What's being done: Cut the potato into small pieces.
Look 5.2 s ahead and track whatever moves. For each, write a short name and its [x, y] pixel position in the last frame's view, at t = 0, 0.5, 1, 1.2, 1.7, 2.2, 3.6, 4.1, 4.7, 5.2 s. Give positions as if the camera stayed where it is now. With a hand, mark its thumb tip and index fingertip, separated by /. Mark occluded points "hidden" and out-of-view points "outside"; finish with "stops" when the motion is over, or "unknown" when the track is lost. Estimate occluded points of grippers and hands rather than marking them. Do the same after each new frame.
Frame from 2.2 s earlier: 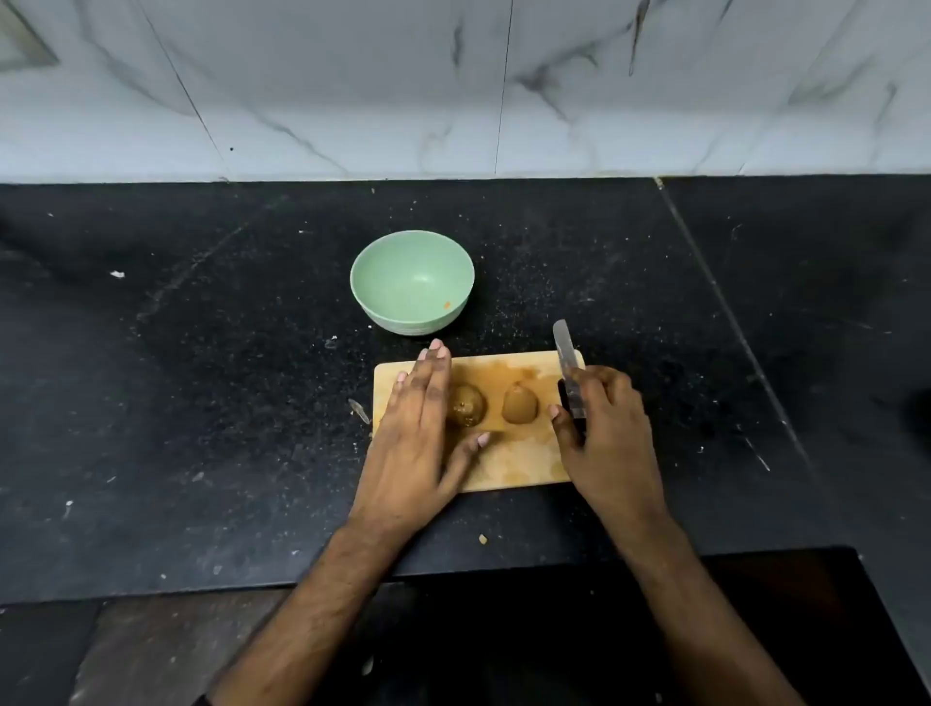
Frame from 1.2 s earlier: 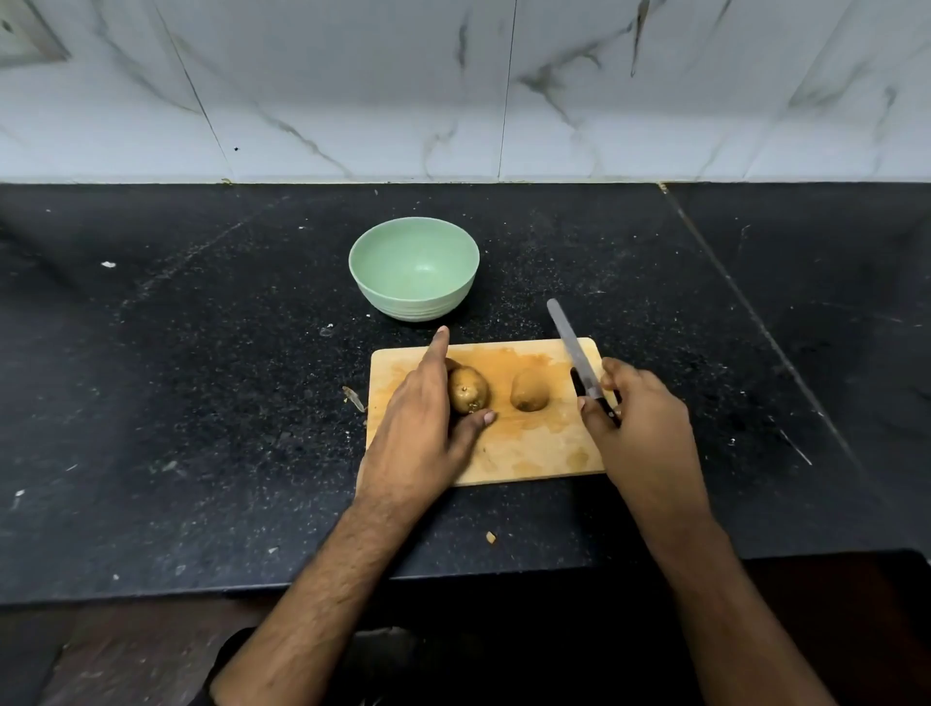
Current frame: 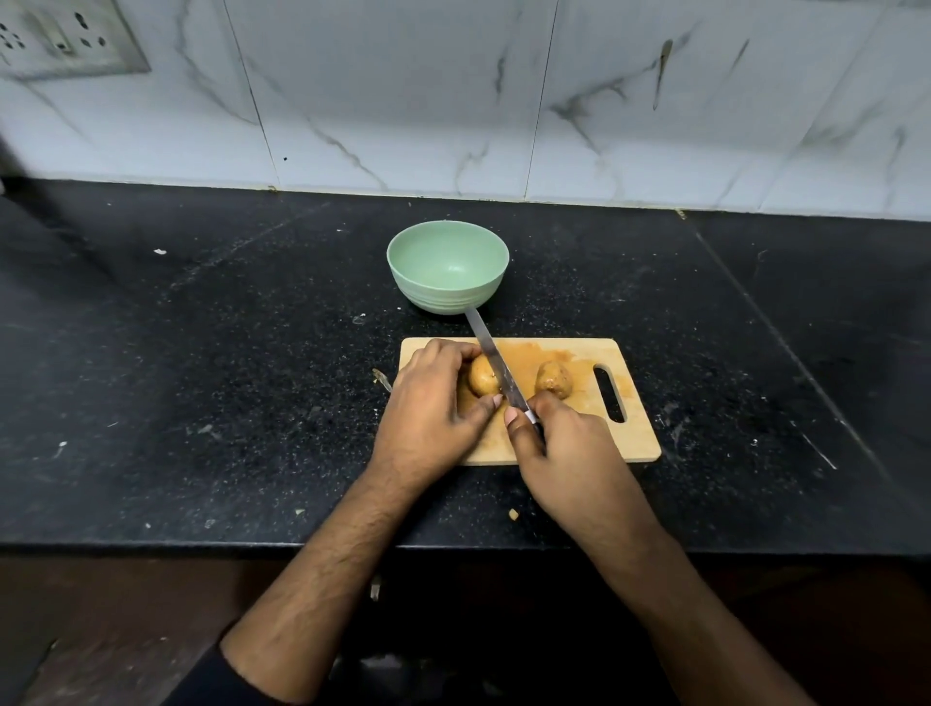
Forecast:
steel knife with black handle: [509, 384] [509, 380] [500, 363] [507, 376] [507, 389] [508, 412] [516, 388] [490, 398] [483, 411] [475, 406]
brown potato: [487, 376] [486, 375] [489, 372] [489, 376] [490, 378] [489, 375] [472, 377] [447, 395] stops
left hand: [499, 394]/[480, 348] [497, 394]/[478, 327] [491, 394]/[476, 331] [492, 395]/[479, 335] [492, 391]/[480, 338] [487, 385]/[471, 339] [483, 392]/[466, 359] [464, 404]/[448, 362] [455, 402]/[437, 368] [455, 401]/[442, 377]
right hand: [509, 406]/[521, 426] [511, 407]/[516, 414] [509, 388]/[508, 384] [511, 396]/[513, 398] [526, 418]/[520, 408] [526, 436]/[520, 429] [512, 411]/[525, 410] [493, 419]/[500, 420] [488, 432]/[496, 435] [479, 421]/[493, 431]

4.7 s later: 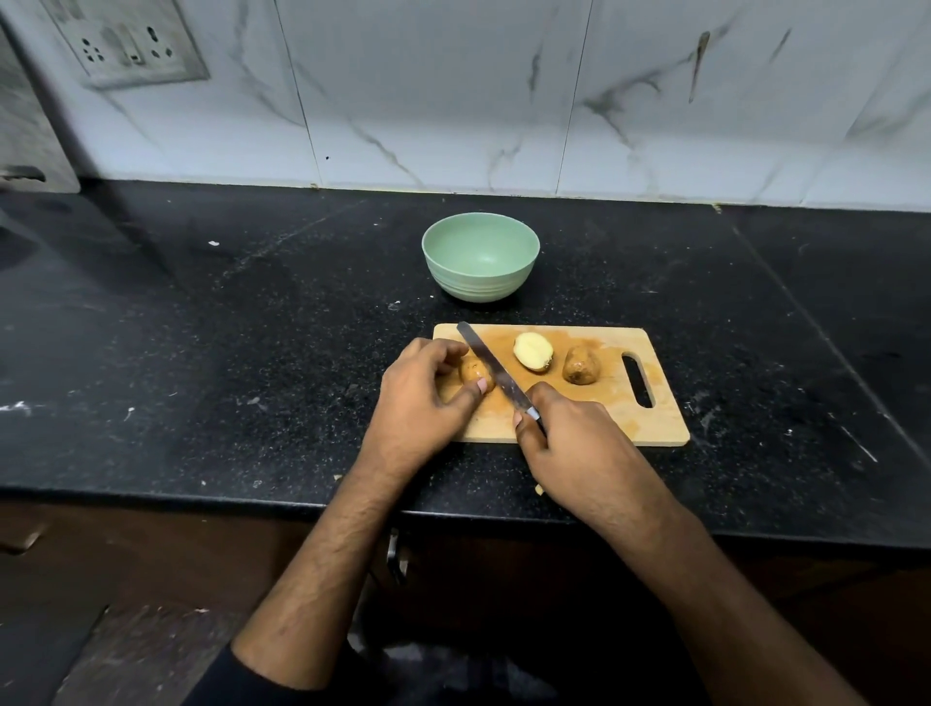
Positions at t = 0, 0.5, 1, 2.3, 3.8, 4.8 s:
steel knife with black handle: [512, 389] [504, 384] [516, 379] [505, 386] [541, 428] [527, 356]
left hand: [485, 382]/[468, 349] [484, 382]/[472, 359] [488, 383]/[476, 365] [486, 381]/[474, 333] [490, 384]/[476, 349] [495, 395]/[487, 364]
right hand: [516, 409]/[524, 412] [508, 397]/[521, 410] [518, 393]/[532, 405] [507, 401]/[519, 413] [556, 445]/[561, 461] [521, 372]/[530, 379]

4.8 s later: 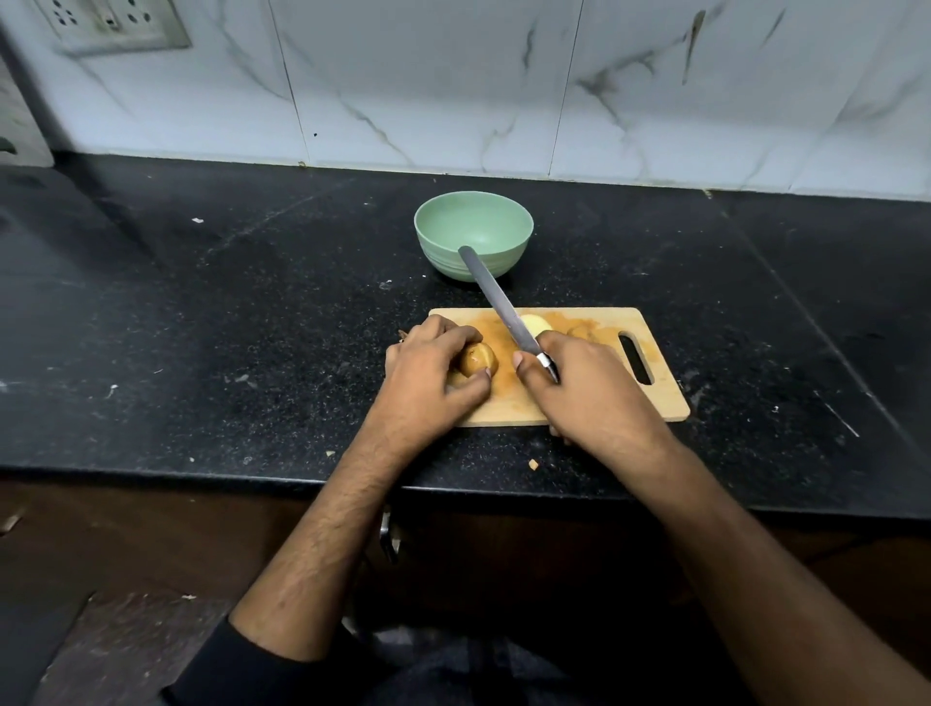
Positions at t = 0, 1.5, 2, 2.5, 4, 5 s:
steel knife with black handle: [521, 332] [494, 312] [502, 329] [498, 375] [494, 383] [531, 379]
brown potato: [476, 360] [448, 357] [464, 355] [462, 355] [458, 353] [479, 350]
left hand: [489, 372]/[481, 341] [484, 365]/[462, 334] [480, 361]/[466, 337] [479, 357]/[462, 340] [471, 361]/[465, 345] [495, 356]/[469, 303]
right hand: [515, 348]/[524, 356] [503, 346]/[497, 337] [490, 355]/[508, 357] [501, 397]/[504, 381] [513, 411]/[508, 398] [529, 398]/[540, 408]

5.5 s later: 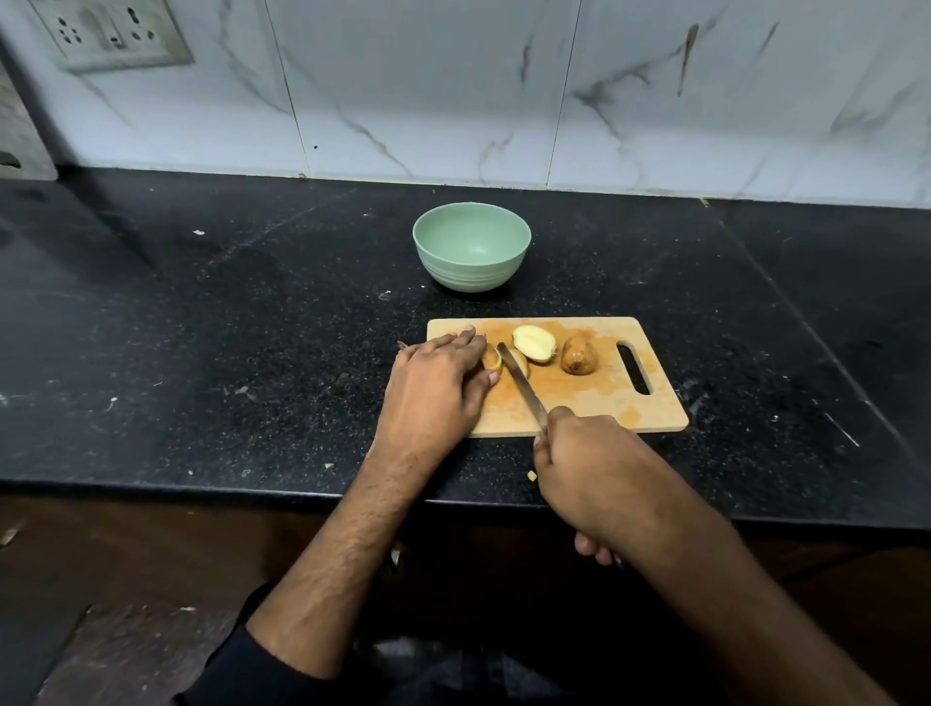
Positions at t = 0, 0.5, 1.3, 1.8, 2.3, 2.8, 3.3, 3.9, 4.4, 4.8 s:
steel knife with black handle: [534, 403] [524, 401] [522, 400] [512, 389] [504, 388] [521, 369] [505, 376] [508, 380] [498, 372] [519, 408]
left hand: [496, 367]/[483, 328] [490, 370]/[480, 333] [489, 371]/[474, 336] [489, 372]/[473, 335] [493, 377]/[476, 338] [492, 375]/[471, 337] [487, 374]/[475, 344] stops
right hand: [541, 439]/[551, 443] [525, 431]/[535, 432] [518, 423]/[535, 430] [518, 425]/[526, 410] [518, 423]/[518, 415] [516, 390]/[535, 399] [505, 391]/[517, 403] [512, 395]/[517, 397] [513, 393]/[509, 386] [528, 430]/[532, 434]

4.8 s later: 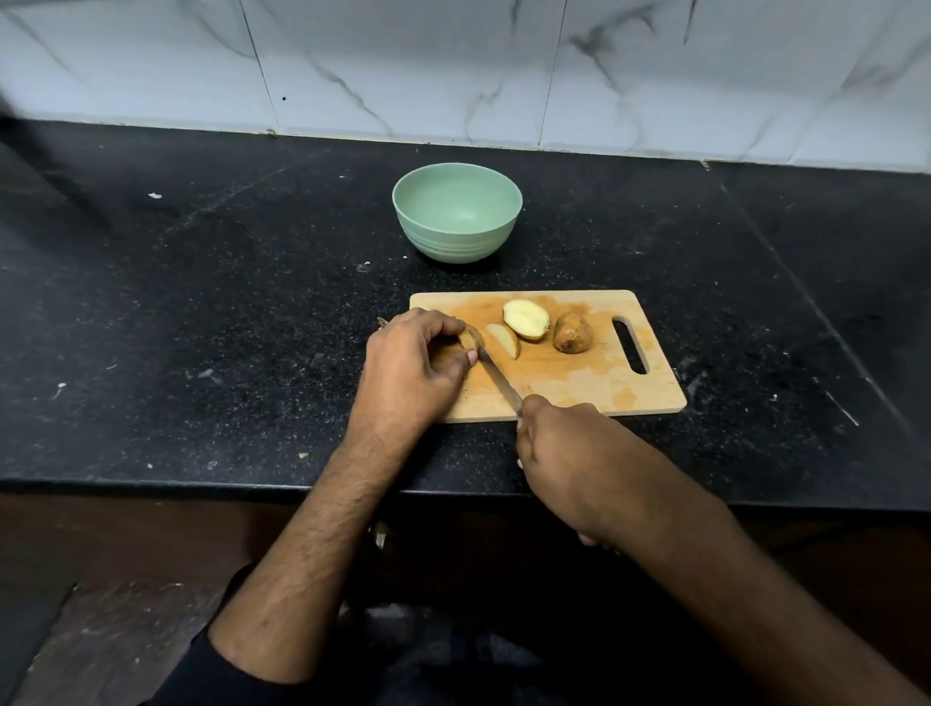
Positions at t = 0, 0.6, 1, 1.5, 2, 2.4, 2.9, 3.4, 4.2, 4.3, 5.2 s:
steel knife with black handle: [509, 392] [533, 386] [524, 400] [525, 390] [523, 380] [511, 392] [506, 382] [510, 384] [499, 373] [498, 375] [497, 384]
left hand: [472, 350]/[464, 327] [479, 353]/[457, 319] [451, 364]/[465, 313] [477, 354]/[478, 327] [473, 342]/[456, 334] [474, 340]/[455, 334] [470, 340]/[455, 331] [466, 338]/[454, 323] [463, 340]/[451, 323] [462, 340]/[453, 328] [457, 345]/[454, 333]
right hand: [518, 416]/[523, 418] [543, 405]/[548, 427] [529, 417]/[537, 436] [528, 405]/[538, 422] [513, 395]/[535, 416] [500, 404]/[525, 424] [504, 401]/[517, 403] [510, 401]/[521, 397] [500, 393]/[517, 400] [498, 395]/[516, 401] [514, 407]/[511, 404]

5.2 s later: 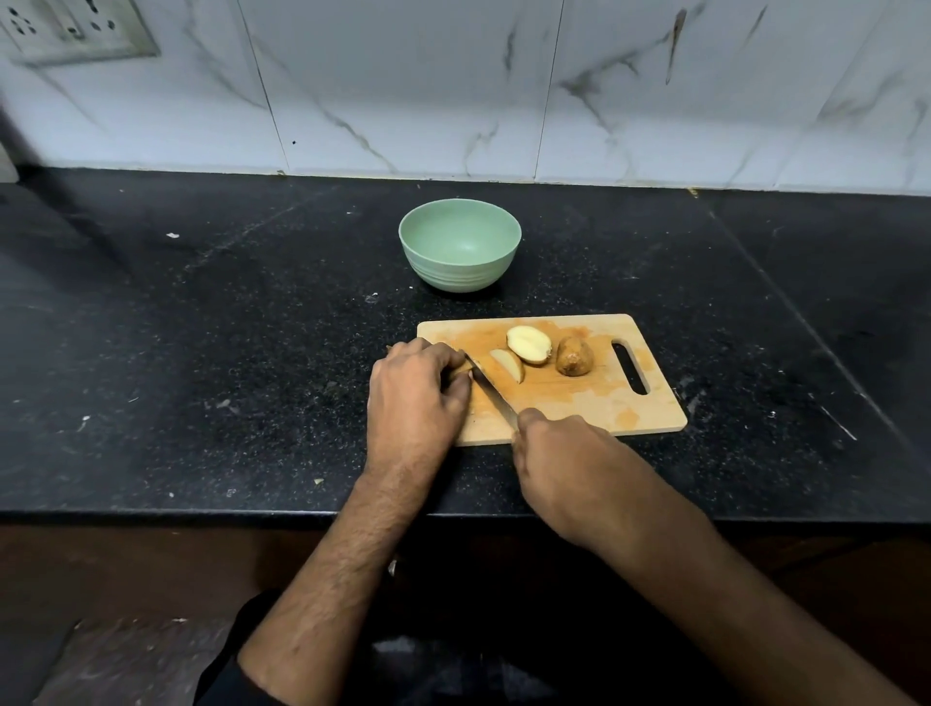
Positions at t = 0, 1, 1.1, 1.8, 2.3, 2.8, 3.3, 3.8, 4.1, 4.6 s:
steel knife with black handle: [503, 408] [488, 394] [485, 394] [482, 398] [514, 431] [477, 400] [461, 389] [499, 434] [511, 391] [507, 406]
brown potato: [458, 371] [451, 377] [451, 377] [451, 376] [445, 376] [439, 381] [442, 378] [441, 376] [445, 371] hidden
left hand: [464, 371]/[460, 359] [458, 373]/[453, 363] [459, 372]/[453, 368] [453, 373]/[453, 367] [459, 379]/[445, 359] [446, 378]/[441, 370] [438, 383]/[446, 383] [439, 375]/[440, 371] [446, 379]/[443, 355] [473, 404]/[507, 380]
right hand: [520, 429]/[517, 426] [494, 415]/[505, 421] [491, 416]/[503, 420] [503, 423]/[499, 414] [526, 450]/[535, 466] [482, 419]/[493, 423] [482, 415]/[479, 407] [517, 460]/[523, 471] [514, 409]/[526, 424] [509, 419]/[526, 422]

